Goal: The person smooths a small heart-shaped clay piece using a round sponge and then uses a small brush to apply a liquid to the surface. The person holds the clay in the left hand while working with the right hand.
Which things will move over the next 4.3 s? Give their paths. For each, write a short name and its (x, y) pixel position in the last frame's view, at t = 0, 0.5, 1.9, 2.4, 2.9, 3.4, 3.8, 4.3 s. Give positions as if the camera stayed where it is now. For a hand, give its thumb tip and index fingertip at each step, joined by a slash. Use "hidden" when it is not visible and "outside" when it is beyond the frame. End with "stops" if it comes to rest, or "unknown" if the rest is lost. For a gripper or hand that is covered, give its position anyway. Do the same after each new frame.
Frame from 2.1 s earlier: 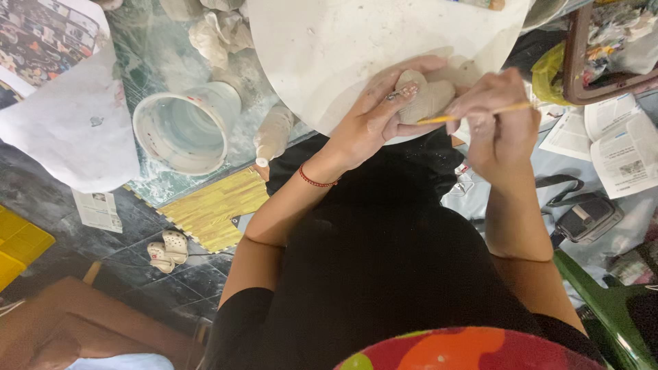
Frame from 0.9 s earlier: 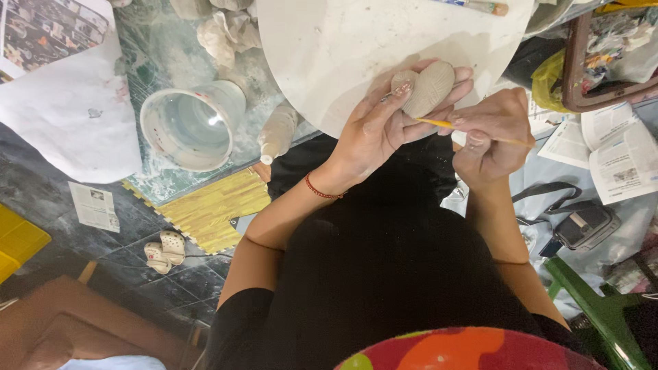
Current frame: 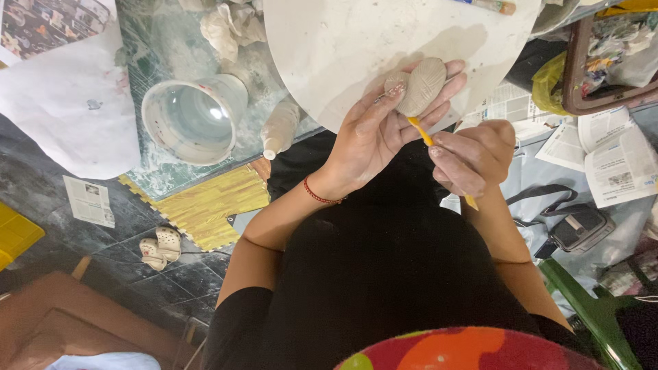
heart-shaped clay piece: (416, 87) (416, 87) (398, 83) (398, 83) (398, 83) (398, 83) (398, 83) (400, 116)
yellow sculpting tool: (443, 161) (495, 152) (418, 162) (620, 103) outside outside (588, 57) (431, 71)
left hand: (392, 88)/(422, 60) (401, 93)/(418, 59) (397, 162)/(404, 140) (544, 91)/(553, 73) outside outside (452, 111)/(454, 33) (399, 145)/(384, 120)
right hand: (429, 164)/(438, 150) (493, 154)/(494, 136) (443, 140)/(455, 139) (577, 88)/(591, 96) (633, 28)/(649, 27) (634, 24)/(629, 23) (544, 75)/(542, 67) (410, 144)/(433, 93)

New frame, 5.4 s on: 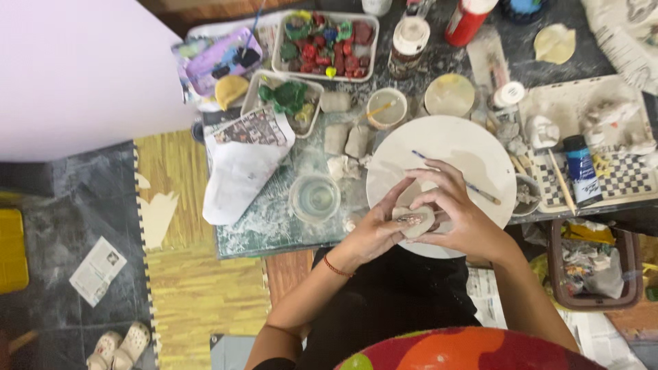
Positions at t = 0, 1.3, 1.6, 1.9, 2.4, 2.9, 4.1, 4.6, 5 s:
heart-shaped clay piece: (413, 220) (420, 182) (420, 162) (410, 149) (406, 152) (384, 169) (268, 208) (271, 206) (265, 207)
round yellow sponge: (449, 96) (449, 96) (449, 96) (449, 96) (455, 45) (456, 101) (316, 193) (301, 193) (310, 176)
left hand: (409, 223)/(410, 180) (424, 183)/(436, 159) (416, 174)/(426, 148) (418, 159)/(419, 141) (412, 160)/(414, 143) (391, 177)/(393, 162) (276, 209)/(270, 196) stops
right hand: (413, 241)/(418, 210) (423, 221)/(419, 193) (471, 135)/(481, 107) (437, 64)/(465, 23) (453, 50)/(461, 40) (455, 105)/(452, 79) (321, 195)/(307, 188) (318, 189)/(296, 186) (313, 181)/(306, 168)

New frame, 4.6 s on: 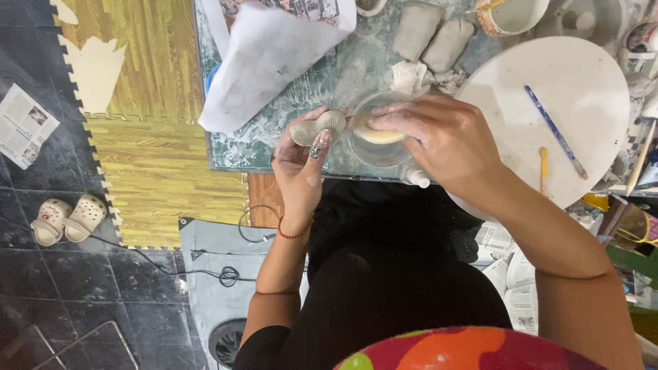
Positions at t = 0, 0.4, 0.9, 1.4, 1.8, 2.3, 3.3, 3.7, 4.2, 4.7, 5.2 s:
heart-shaped clay piece: (319, 127) (317, 129) (432, 187) (494, 220) (482, 228) (493, 220) (490, 218) (483, 216) (483, 219) (482, 216) (468, 205)
round yellow sponge: (382, 131) (419, 113) (595, 187) (574, 267) (572, 263) outside (617, 218) (601, 233) (608, 227) (606, 216) (585, 208)
left hand: (329, 135)/(320, 112) (329, 137)/(322, 113) (441, 206)/(447, 171) (492, 232)/(508, 209) (484, 242)/(503, 220) (490, 232)/(508, 212) (489, 228)/(502, 211) (491, 222)/(506, 205) (489, 227)/(501, 210) (484, 225)/(495, 208) (468, 216)/(468, 195)
right hand: (404, 132)/(380, 119) (410, 122)/(411, 102) (553, 196)/(557, 163) (519, 262)/(527, 269) (521, 269)/(528, 264) (602, 236)/(625, 218) (525, 208)/(576, 201) (512, 222)/(569, 223) (522, 218)/(571, 216) (521, 208)/(560, 197) (517, 202)/(530, 185)

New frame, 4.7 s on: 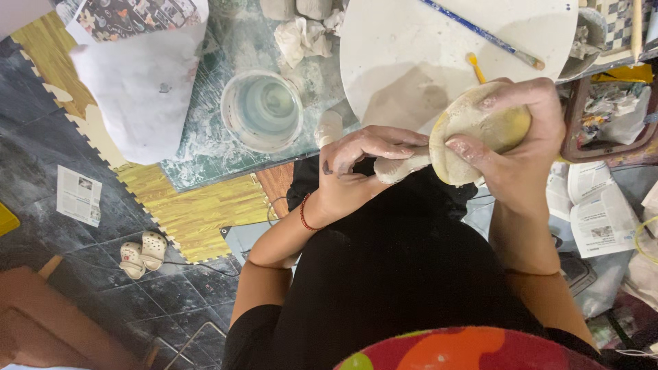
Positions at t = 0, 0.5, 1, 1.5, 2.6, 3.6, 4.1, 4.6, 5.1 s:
heart-shaped clay piece: (401, 164) (391, 155) (400, 139) (437, 127) (435, 126) (429, 122) (432, 132) (429, 126) (426, 120)
round yellow sponge: (479, 132) (450, 130) (499, 111) (565, 125) (513, 157) (517, 155) (499, 160) (474, 163) (524, 151)
left hand: (411, 172)/(408, 152) (398, 167)/(384, 145) (407, 151)/(400, 120) (421, 127)/(429, 88) (427, 141)/(430, 105) (423, 138)/(417, 107) (427, 151)/(433, 121) (423, 137)/(412, 105) (421, 127)/(421, 96)
right hand: (447, 138)/(493, 108) (439, 134)/(458, 106) (492, 117)/(522, 91) (495, 164)/(606, 104) (484, 146)/(517, 144) (466, 150)/(489, 146) (442, 172)/(465, 158) (436, 170)/(458, 168) (507, 174)/(526, 161)

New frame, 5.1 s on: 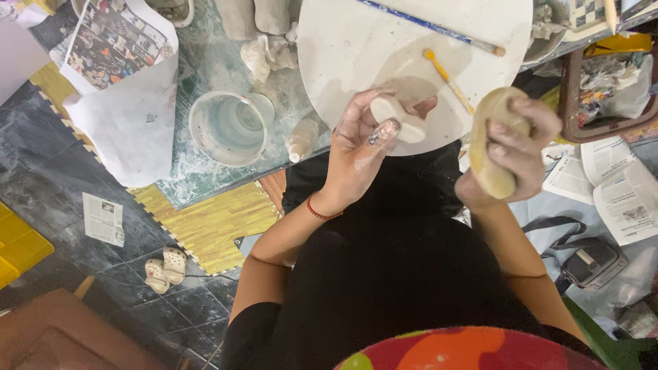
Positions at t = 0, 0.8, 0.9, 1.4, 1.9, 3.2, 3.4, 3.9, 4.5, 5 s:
heart-shaped clay piece: (399, 119) (404, 118) (402, 117) (397, 115) (395, 107) (395, 106) (393, 111) (391, 106) (396, 117) (397, 111)
round yellow sponge: (498, 142) (451, 146) (449, 148) (465, 143) (442, 143) (463, 147) (458, 122) (453, 152) (465, 132) (462, 154)
left hand: (395, 127)/(391, 96) (394, 125)/(393, 109) (393, 127)/(391, 104) (392, 126)/(383, 98) (388, 117)/(390, 96) (390, 116)/(381, 86) (397, 123)/(378, 67) (390, 116)/(370, 63) (407, 135)/(383, 74) (403, 127)/(377, 70)
right hand: (484, 166)/(500, 151) (419, 144)/(441, 150) (415, 142)/(438, 148) (422, 142)/(454, 130) (413, 136)/(471, 128) (423, 179)/(464, 135) (409, 141)/(455, 114) (419, 167)/(450, 142) (420, 140)/(454, 122) (448, 202)/(462, 149)

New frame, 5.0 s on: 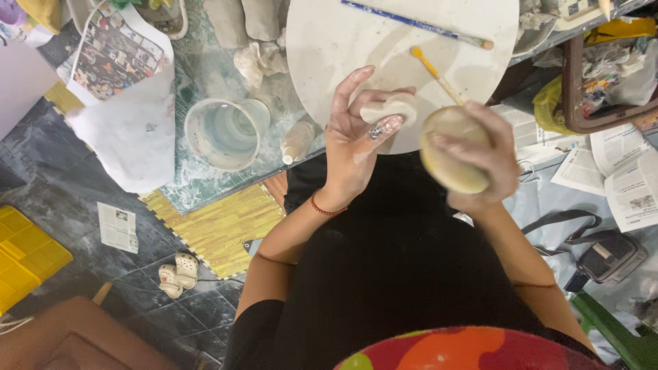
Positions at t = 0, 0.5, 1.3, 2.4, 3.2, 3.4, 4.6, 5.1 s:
heart-shaped clay piece: (390, 109) (391, 117) (394, 120) (391, 144) (395, 128) (405, 141) (378, 133) (377, 124)
round yellow sponge: (456, 149) (492, 109) (488, 116) (481, 120) (473, 133) (475, 140) (470, 150) (432, 150)
left hand: (397, 124)/(368, 69) (390, 126)/(376, 71) (386, 126)/(391, 89) (409, 157)/(412, 109) (397, 148)/(399, 114) (403, 160)/(407, 127) (382, 146)/(375, 119) (377, 140)/(378, 112)
right hand: (443, 198)/(457, 144) (515, 122)/(491, 85) (504, 126)/(491, 92) (491, 130)/(489, 103) (459, 139)/(472, 119) (436, 144)/(461, 136) (429, 163)/(446, 155) (390, 175)/(406, 154)

